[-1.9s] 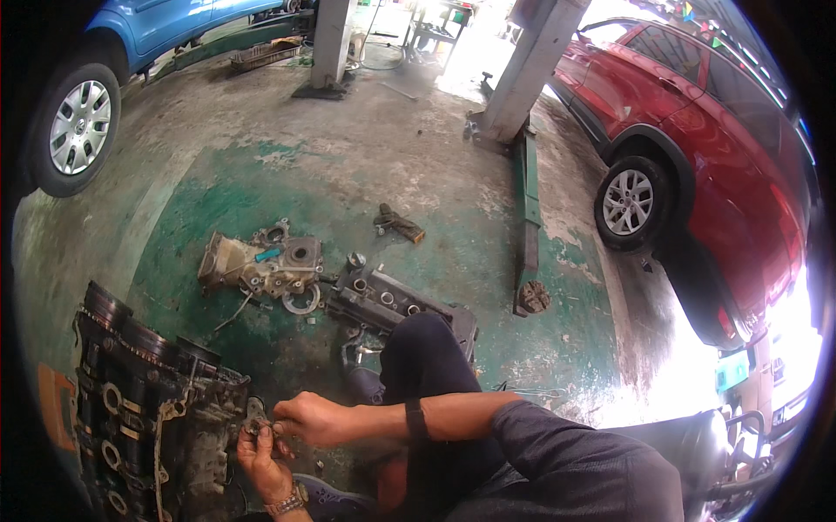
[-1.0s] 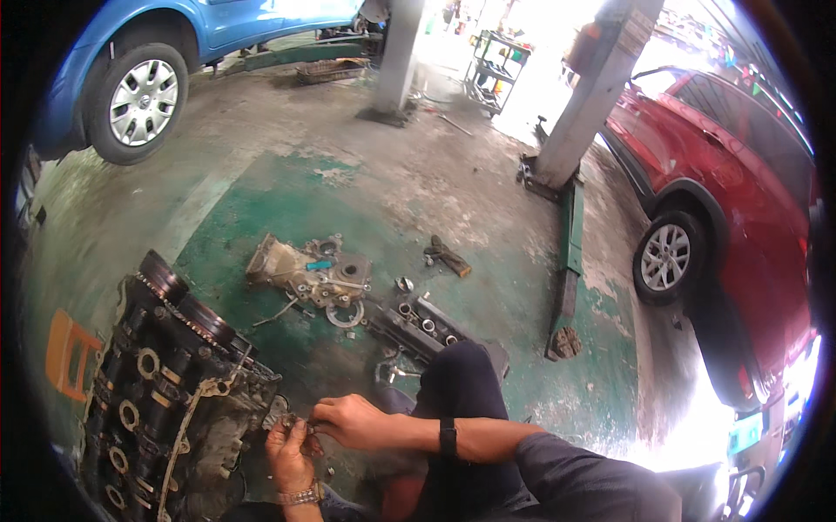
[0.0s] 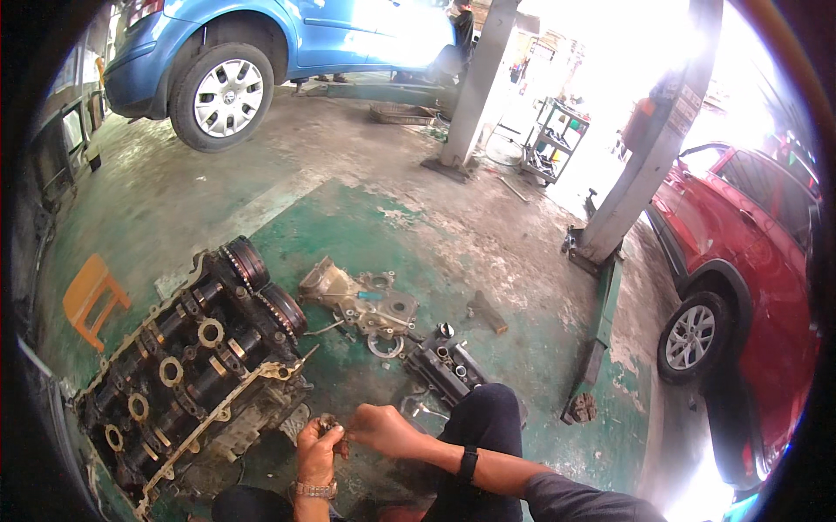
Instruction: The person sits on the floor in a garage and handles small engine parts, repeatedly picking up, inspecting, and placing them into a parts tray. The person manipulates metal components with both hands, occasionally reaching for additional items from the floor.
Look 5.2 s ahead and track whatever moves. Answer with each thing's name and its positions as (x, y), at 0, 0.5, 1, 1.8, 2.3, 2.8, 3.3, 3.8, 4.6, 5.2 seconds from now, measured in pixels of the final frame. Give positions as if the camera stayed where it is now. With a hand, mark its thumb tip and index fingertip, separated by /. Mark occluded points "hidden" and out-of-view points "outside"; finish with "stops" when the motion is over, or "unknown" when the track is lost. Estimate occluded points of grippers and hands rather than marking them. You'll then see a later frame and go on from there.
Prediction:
small metal chain tensioner: (327, 424) (333, 427) (327, 422) (334, 428) (339, 431) (330, 427) (338, 430) (340, 431) (341, 433) (338, 423)
thin metal pin: hidden hidden (344, 409) (346, 429) hidden hidden hidden hidden hidden (351, 419)
right hand: (352, 433)/(358, 424) (355, 430)/(353, 422) (357, 414)/(365, 416) (358, 431)/(361, 425) (354, 427)/(361, 427) (355, 437)/(355, 429) (355, 429)/(362, 428) (353, 433)/(360, 429) (351, 425)/(365, 435) (355, 416)/(357, 424)

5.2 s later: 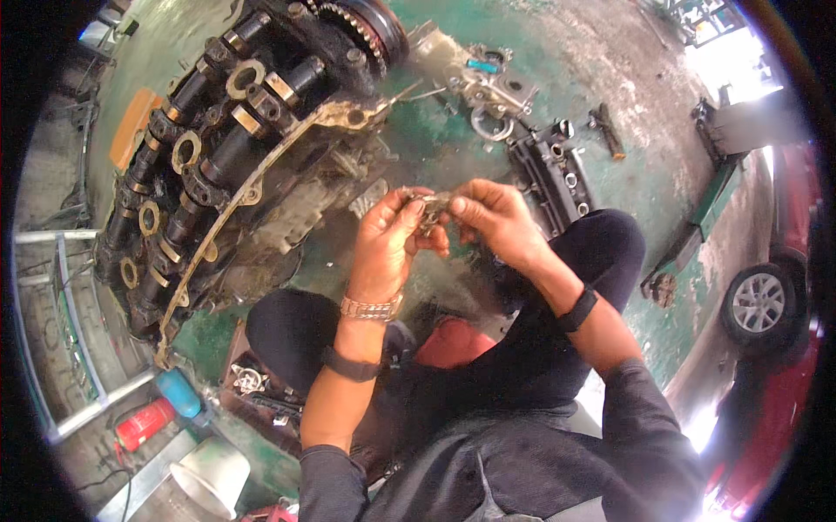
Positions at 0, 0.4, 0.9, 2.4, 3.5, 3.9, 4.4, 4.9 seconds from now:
small metal chain tensioner: (426, 209) (421, 205) (426, 200) (427, 213) (418, 228) (416, 218) stops
left hand: (416, 201)/(432, 196) (402, 196)/(421, 186) (431, 207)/(430, 193) (432, 210)/(433, 204) (432, 219)/(431, 222) (427, 206)/(429, 209) (431, 218)/(428, 190) (434, 219)/(425, 216)
right hand: (451, 202)/(449, 214) (453, 206)/(443, 208) (451, 209)/(451, 212) (441, 214)/(452, 234) (434, 239)/(449, 236) (439, 222)/(450, 224) (441, 220)/(451, 232) (440, 229)/(458, 222)

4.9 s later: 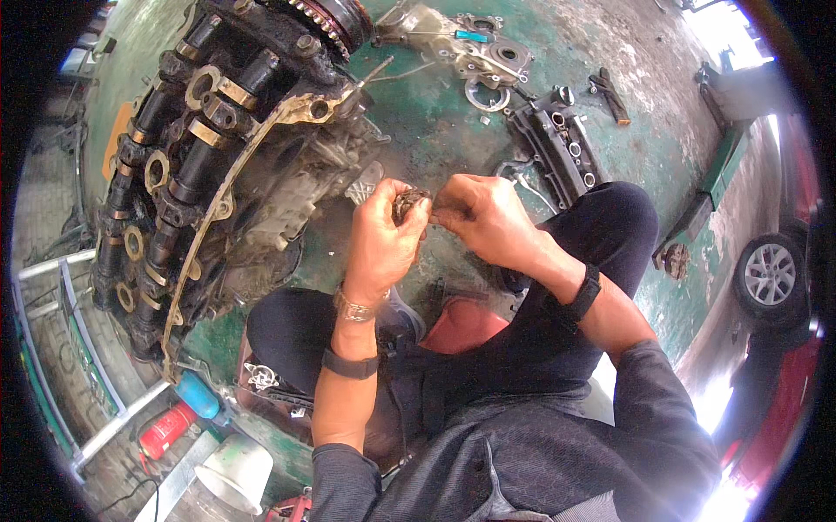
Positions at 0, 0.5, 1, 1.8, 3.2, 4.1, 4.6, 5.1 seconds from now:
small metal chain tensioner: (410, 202) (414, 209) (408, 201) (386, 183) (406, 193) stops
left hand: (427, 204)/(418, 202) (430, 209)/(424, 208) (423, 196)/(417, 197) (413, 187)/(408, 185) (421, 195)/(422, 199) (418, 194)/(418, 197) (419, 195)/(419, 195) (412, 194)/(410, 194)
right hand: (434, 215)/(454, 205) (433, 226)/(446, 244) (434, 221)/(450, 209) (441, 213)/(455, 203) (436, 209)/(453, 202) (435, 196)/(453, 199) (438, 197)/(453, 204) (436, 194)/(450, 207)

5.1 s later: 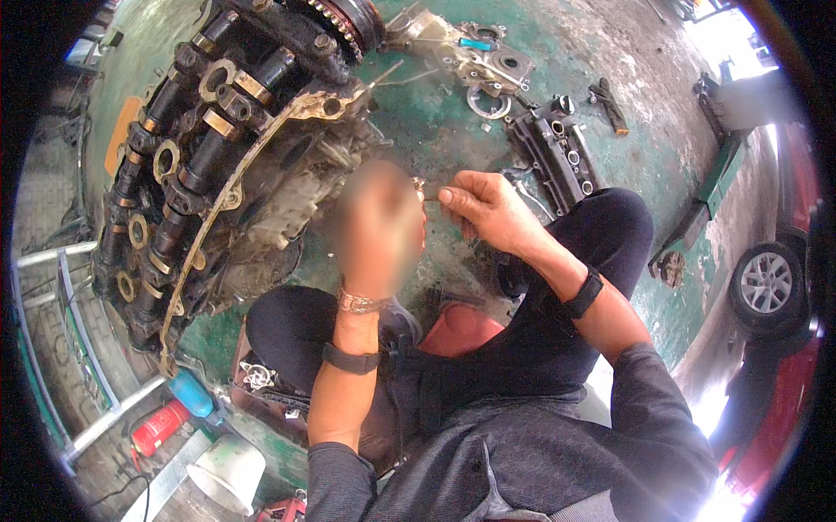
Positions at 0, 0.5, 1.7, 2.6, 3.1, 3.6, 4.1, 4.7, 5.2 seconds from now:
small metal chain tensioner: (408, 192) (410, 192) (405, 191) (411, 189) (415, 205) (433, 197) (435, 199) (428, 212) (422, 210)
left hand: (415, 195)/(413, 196) (414, 193)/(412, 193) (419, 190)/(418, 193) (424, 191)/(425, 194) (408, 187)/(420, 195) (425, 185)/(443, 199) (435, 191)/(448, 211) (413, 180)/(442, 211) (410, 181)/(435, 205)
right hand: (438, 196)/(451, 210) (436, 194)/(449, 216) (433, 200)/(450, 217) (431, 216)/(444, 225) (428, 222)/(441, 223) (433, 211)/(436, 189) (438, 216)/(427, 184) (436, 203)/(438, 193) (433, 191)/(440, 187)

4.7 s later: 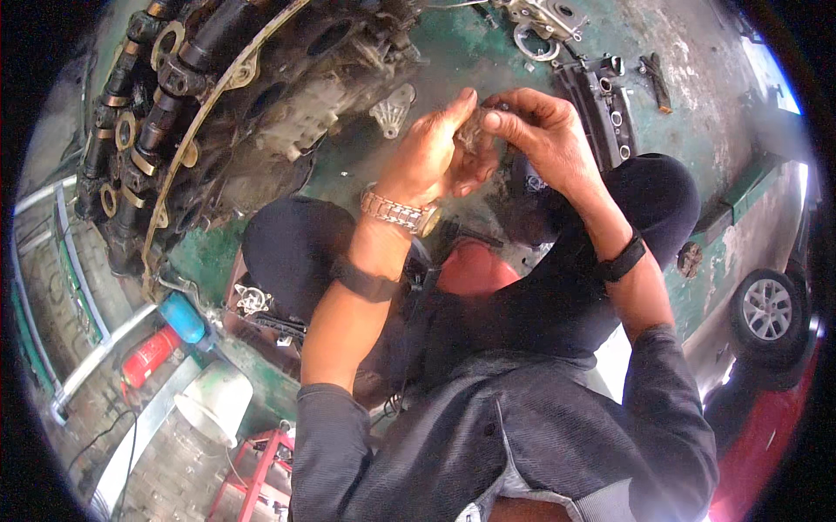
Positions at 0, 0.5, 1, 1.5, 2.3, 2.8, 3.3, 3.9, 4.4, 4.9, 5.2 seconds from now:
small metal chain tensioner: (473, 130) (467, 127) (452, 116) (451, 108) (473, 112) (451, 109) (432, 100) (472, 134) (446, 113) (321, 92) (308, 97)
thin metal pin: hidden hidden (464, 114) hidden hidden (480, 116) (473, 94) (484, 128) (495, 98) (506, 69) (510, 66)
left hand: (461, 92)/(488, 133) (457, 93)/(482, 124) (441, 92)/(475, 115) (433, 89)/(468, 107) (481, 117)/(492, 107) (470, 104)/(468, 112) (421, 82)/(450, 101) (468, 118)/(487, 141) (436, 99)/(454, 102) (306, 85)/(312, 104) (297, 92)/(298, 107)
right hand: (485, 121)/(486, 113) (482, 109)/(487, 108) (480, 105)/(483, 92) (487, 97)/(495, 74) (484, 104)/(496, 104) (481, 126)/(486, 114) (494, 103)/(500, 119) (483, 137)/(481, 128) (499, 103)/(500, 102) (525, 75)/(516, 82) (529, 73)/(522, 81)

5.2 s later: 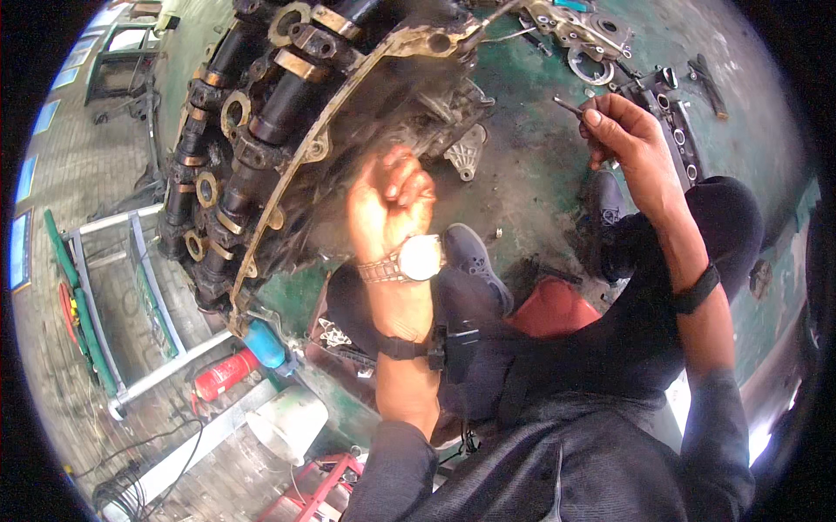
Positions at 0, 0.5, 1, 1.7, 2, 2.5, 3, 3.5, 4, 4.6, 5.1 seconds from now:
small metal chain tensioner: (381, 154) (366, 157) (369, 157) (405, 153) (482, 155) (544, 190) (532, 172) (537, 177) (544, 188) (544, 183) (537, 176)
thin metal pin: (568, 107) (564, 112) (556, 117) (541, 130) (537, 156) (543, 162) (538, 156) (544, 159) hidden hidden hidden
left hand: (371, 149)/(373, 164) (360, 152)/(362, 163) (362, 149)/(368, 162) (387, 142)/(412, 150) (451, 135)/(496, 140) (527, 165)/(540, 160) (528, 151)/(529, 161) (528, 152)/(544, 169) (550, 186)/(551, 187) (555, 193)/(558, 188) (541, 185)/(543, 186)
right hand: (587, 113)/(582, 120) (583, 115)/(578, 121) (575, 123)/(573, 123) (561, 136)/(560, 131) (555, 153)/(549, 143) (550, 174)/(546, 155) (549, 173)/(548, 161) (551, 167)/(551, 152) (555, 181)/(555, 164) (550, 166)/(568, 174) (555, 178)/(547, 165)

